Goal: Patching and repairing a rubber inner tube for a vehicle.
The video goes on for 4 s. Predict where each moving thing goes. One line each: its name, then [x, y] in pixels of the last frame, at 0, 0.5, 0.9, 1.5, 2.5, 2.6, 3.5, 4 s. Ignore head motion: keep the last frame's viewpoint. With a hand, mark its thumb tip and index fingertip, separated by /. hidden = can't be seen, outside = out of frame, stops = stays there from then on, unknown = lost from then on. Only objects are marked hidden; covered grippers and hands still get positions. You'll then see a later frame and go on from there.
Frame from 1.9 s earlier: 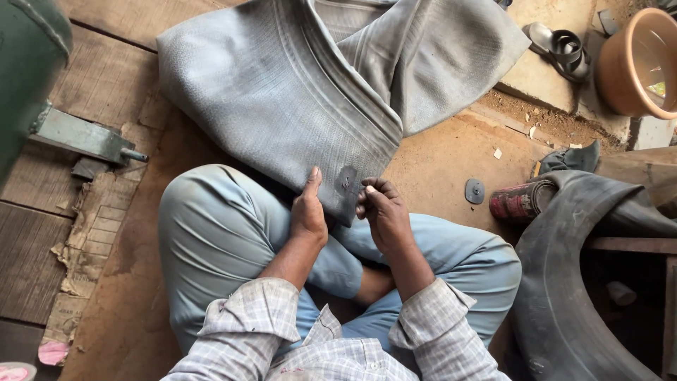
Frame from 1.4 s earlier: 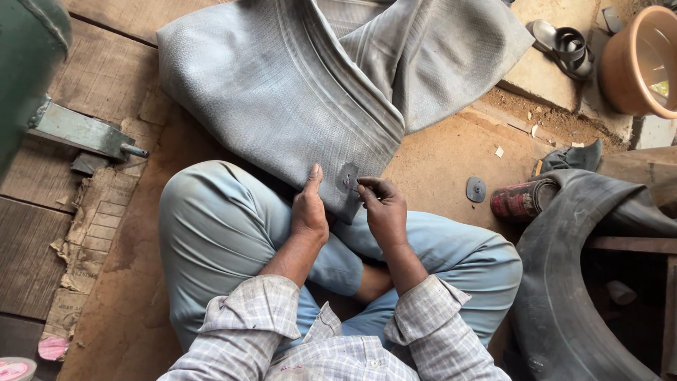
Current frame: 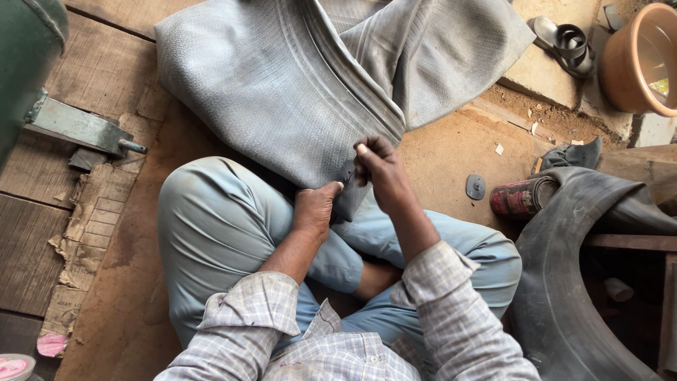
large metal scissors: hidden hidden hidden hidden hidden hidden [517, 292] [470, 333]
sewing needle with thread: [358, 147] [350, 126] [371, 153] [372, 177] [364, 171] [365, 171] [363, 166] [353, 178]
left hand: [341, 183]/[344, 185] [343, 187]/[344, 189] [341, 190]/[335, 191] [371, 188]/[368, 181] [363, 165]/[361, 166] [362, 165]/[360, 166] [362, 163]/[357, 164] [356, 178]/[348, 181]
right hand: [362, 147]/[359, 146] [350, 127]/[349, 126] [374, 152]/[372, 151] [380, 178]/[375, 170] [502, 285]/[508, 277] [511, 279]/[517, 271] [505, 313]/[525, 306] [476, 358]/[468, 348]

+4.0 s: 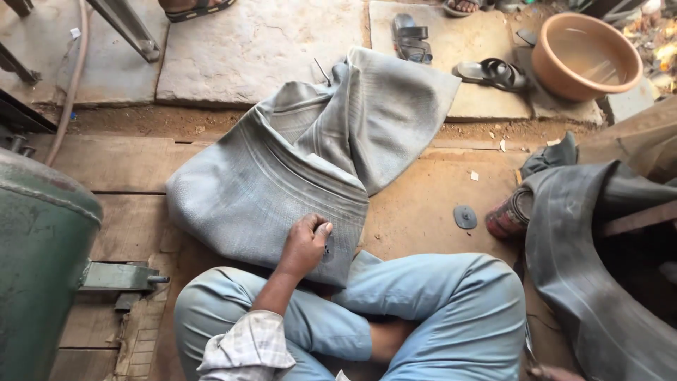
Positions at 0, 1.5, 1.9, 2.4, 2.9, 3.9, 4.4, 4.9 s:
large metal scissors: [529, 347] [338, 239] [338, 238] [338, 238] [368, 233] [362, 267] stops
sewing needle with thread: [329, 224] [328, 203] [329, 204] [329, 205] [293, 182] [319, 202] [333, 201] [335, 197]
left hand: [330, 224]/[327, 228] [327, 203]/[324, 205] [327, 203]/[325, 205] [329, 203]/[326, 206] [291, 181]/[294, 186] [318, 206]/[323, 208] [328, 215]/[329, 218] [328, 216]/[330, 217]
right hand: [549, 375]/[537, 366] [351, 269]/[369, 242] [351, 266]/[369, 242] [350, 268]/[370, 245] [374, 259]/[401, 255] [324, 199]/[322, 195] [346, 178]/[341, 178] [353, 175]/[347, 176]

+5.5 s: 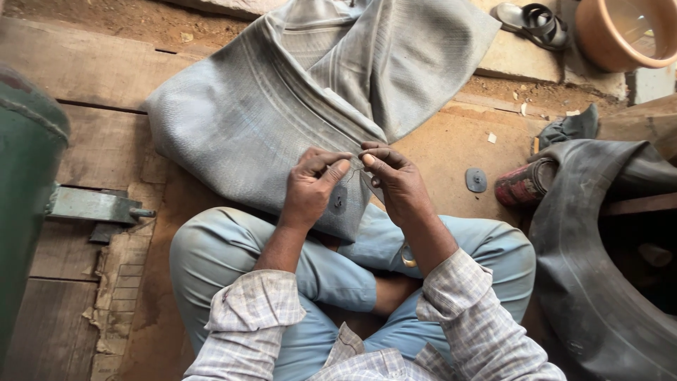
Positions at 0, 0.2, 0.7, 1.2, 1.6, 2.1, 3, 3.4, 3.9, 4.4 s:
sewing needle with thread: [355, 158] [353, 163] [353, 166] [357, 168] [359, 169] [361, 170] [363, 172] [365, 175] [369, 176] [368, 207]
left hand: [347, 164]/[351, 157] [348, 168]/[354, 162] [350, 172]/[354, 174] [357, 178]/[356, 180] [355, 179]/[355, 182] [355, 179]/[355, 181] [354, 182]/[351, 186] [356, 188]/[354, 192] [353, 200]/[348, 198] [349, 227]/[359, 233]
right hand: [369, 159]/[365, 154] [361, 162]/[357, 160] [360, 162]/[356, 159] [363, 162]/[367, 162] [367, 157]/[367, 155] [374, 160]/[366, 158] [378, 164]/[370, 159] [381, 164]/[375, 164] [387, 173]/[375, 167] [382, 198]/[369, 195]

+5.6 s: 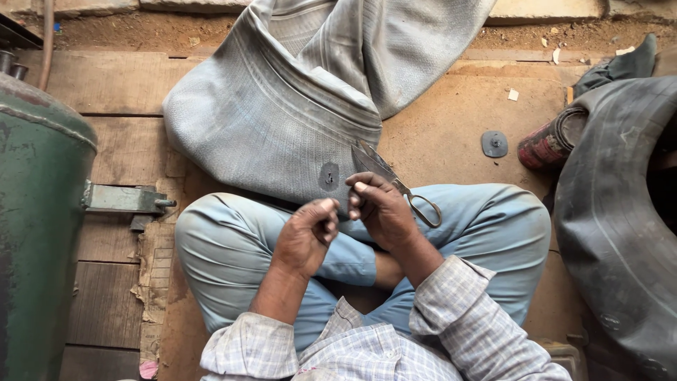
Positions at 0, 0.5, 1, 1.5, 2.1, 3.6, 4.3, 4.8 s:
left hand: [325, 202]/[333, 206] [343, 199]/[344, 197] [343, 206]/[336, 212] [341, 208]/[332, 209] [340, 211]/[326, 200] [339, 212]/[337, 214] [326, 203]/[329, 207] [337, 206]/[334, 209]
right hand: [361, 186]/[351, 184] [361, 187]/[351, 184] [359, 185]/[350, 181] [360, 187]/[351, 183] [360, 188]/[352, 185] [373, 179]/[363, 173] [372, 177]/[362, 172] [367, 177]/[358, 173]

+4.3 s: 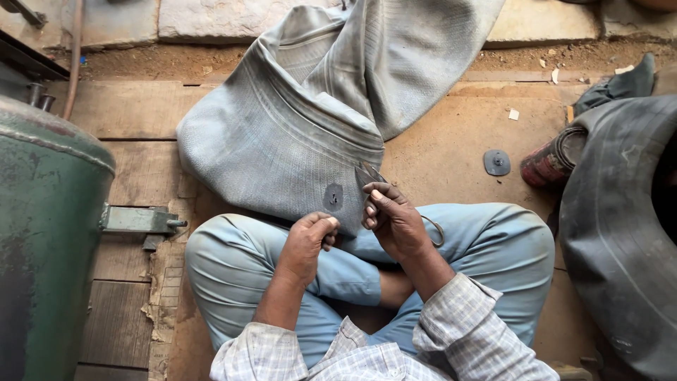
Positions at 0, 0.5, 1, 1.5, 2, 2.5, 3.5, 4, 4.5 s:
sewing needle with thread: [362, 199] [360, 204] [351, 202] [354, 205] [358, 199] [341, 202] [354, 210] [354, 212] [354, 216]
left hand: [334, 220]/[337, 224] [344, 223]/[342, 227] [332, 205]/[338, 205] [349, 209]/[351, 208] [331, 209]/[339, 214] [322, 201]/[329, 202] [350, 213]/[350, 209] [349, 220]/[342, 224] [352, 222]/[345, 222]
right hand: [378, 194]/[368, 190] [373, 194]/[365, 191] [365, 201]/[355, 199] [365, 199]/[354, 198] [379, 190]/[370, 186] [364, 201]/[359, 196] [363, 209]/[360, 202] stops

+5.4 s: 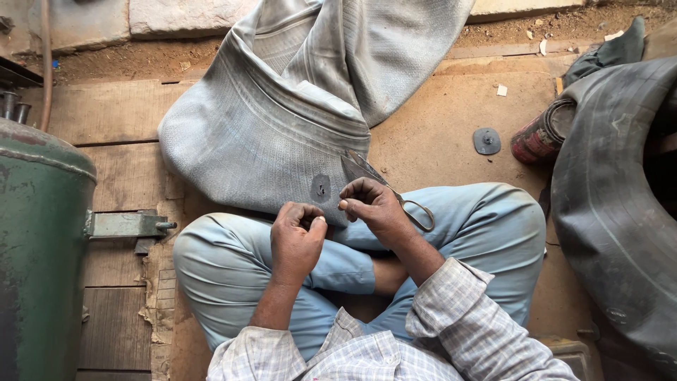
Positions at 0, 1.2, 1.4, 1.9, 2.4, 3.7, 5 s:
sewing needle with thread: [335, 208] [336, 209] [337, 206] [340, 200] [347, 202] [357, 192] [355, 199]
left hand: [320, 219]/[321, 216] [317, 224]/[315, 226] [316, 222]/[314, 223] [333, 207]/[331, 196] [343, 215]/[344, 219] [349, 224]/[349, 227] [349, 222]/[345, 224]
right hand: [343, 202]/[344, 196] [345, 202]/[343, 195] [346, 200]/[344, 196] [349, 200]/[345, 197] [351, 193]/[346, 188] [365, 179]/[364, 180] [360, 189]/[360, 190]

